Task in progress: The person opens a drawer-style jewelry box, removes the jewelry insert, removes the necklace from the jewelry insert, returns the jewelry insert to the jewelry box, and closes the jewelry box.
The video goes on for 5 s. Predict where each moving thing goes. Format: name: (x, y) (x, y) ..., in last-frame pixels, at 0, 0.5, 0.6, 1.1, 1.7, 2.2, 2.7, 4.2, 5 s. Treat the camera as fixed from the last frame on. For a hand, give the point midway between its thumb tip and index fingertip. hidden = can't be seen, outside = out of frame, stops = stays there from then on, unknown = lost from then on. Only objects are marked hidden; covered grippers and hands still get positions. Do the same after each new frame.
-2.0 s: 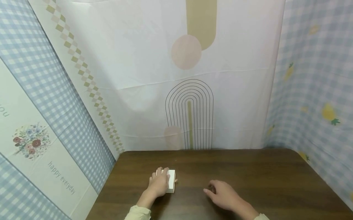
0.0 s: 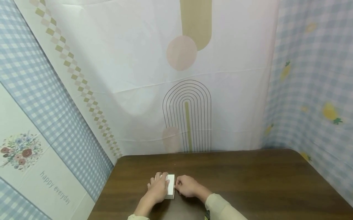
right hand: (177, 187) (177, 187) (177, 187) (178, 188) (184, 188) (187, 188) (189, 188) (182, 182) (182, 183)

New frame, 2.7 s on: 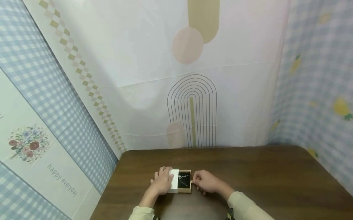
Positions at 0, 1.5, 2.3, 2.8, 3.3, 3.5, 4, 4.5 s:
right hand: (194, 183) (187, 176) (187, 178) (186, 178) (185, 176) (185, 175) (185, 174) (188, 172)

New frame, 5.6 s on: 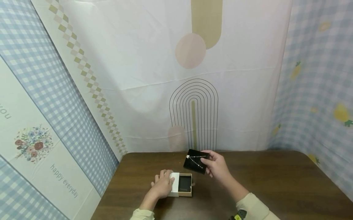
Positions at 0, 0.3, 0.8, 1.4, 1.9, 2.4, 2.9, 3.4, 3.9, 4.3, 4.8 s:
black square jewelry insert: (196, 161) (200, 155) (209, 147) (219, 151) (222, 153) (222, 156) (222, 159) (219, 163) (217, 166) (215, 167) (212, 165)
silver pendant necklace: (194, 159) (197, 152) (206, 145) (217, 149) (220, 151) (219, 154) (219, 157) (217, 161) (214, 164) (213, 167) (211, 167)
left hand: (174, 175) (175, 175) (175, 174) (175, 174) (174, 174) (174, 168) (184, 166) (207, 169) (209, 168) (208, 170) (205, 169)
right hand: (201, 156) (205, 149) (214, 143) (225, 146) (228, 148) (228, 151) (228, 154) (225, 158) (222, 161) (224, 161) (225, 165)

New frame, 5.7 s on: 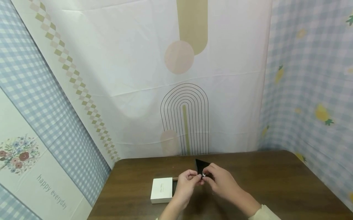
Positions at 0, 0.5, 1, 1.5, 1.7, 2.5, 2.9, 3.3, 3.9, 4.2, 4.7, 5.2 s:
black square jewelry insert: (203, 168) (205, 169) (202, 168) (197, 169) (194, 169) (193, 169) (191, 169) (187, 168) (183, 168) (182, 168) (178, 169) (175, 169)
silver pendant necklace: (204, 175) (206, 172) (209, 169) (216, 166) (218, 169) (221, 170) (223, 169) (227, 170) (255, 170) (254, 173) (254, 177) (255, 181)
left hand: (202, 174) (202, 175) (197, 174) (192, 175) (190, 176) (188, 177) (187, 177) (183, 175) (179, 176) (178, 176) (174, 177) (171, 177)
right hand: (204, 176) (207, 175) (215, 169) (226, 163) (229, 162) (236, 162) (241, 161) (247, 157) (256, 147) (259, 147) (261, 151) (261, 159)

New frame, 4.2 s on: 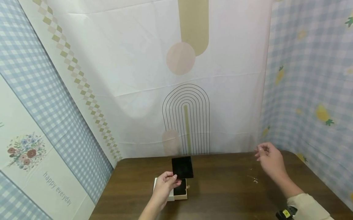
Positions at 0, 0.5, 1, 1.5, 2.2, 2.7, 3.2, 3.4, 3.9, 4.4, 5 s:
black square jewelry insert: (183, 167) (179, 168) (176, 168) (176, 168) (176, 168) (176, 169) (176, 169) (177, 169) (181, 168) (194, 171) (195, 172)
silver pendant necklace: (253, 172) (254, 176) (255, 179) stops
left hand: (179, 175) (175, 176) (172, 175) (172, 176) (173, 176) (173, 177) (173, 177) (174, 176) (178, 176) (190, 178) (190, 180)
right hand: (259, 147) (261, 151) (261, 159) (259, 165) (260, 180) (259, 180) (259, 177) (256, 174) (237, 170) (212, 171) (204, 169)

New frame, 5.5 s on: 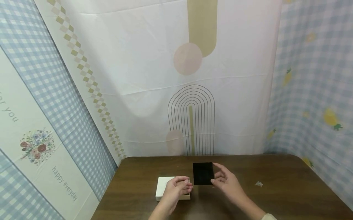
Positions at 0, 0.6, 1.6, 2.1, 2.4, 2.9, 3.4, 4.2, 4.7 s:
black square jewelry insert: (204, 174) (211, 173) (208, 174) (198, 178) (193, 181) (188, 183) (182, 184) stops
left hand: (190, 180) (179, 181) (182, 188) stops
right hand: (213, 171) (220, 171) (217, 172) (207, 175) (201, 178) (194, 179) (187, 181) stops

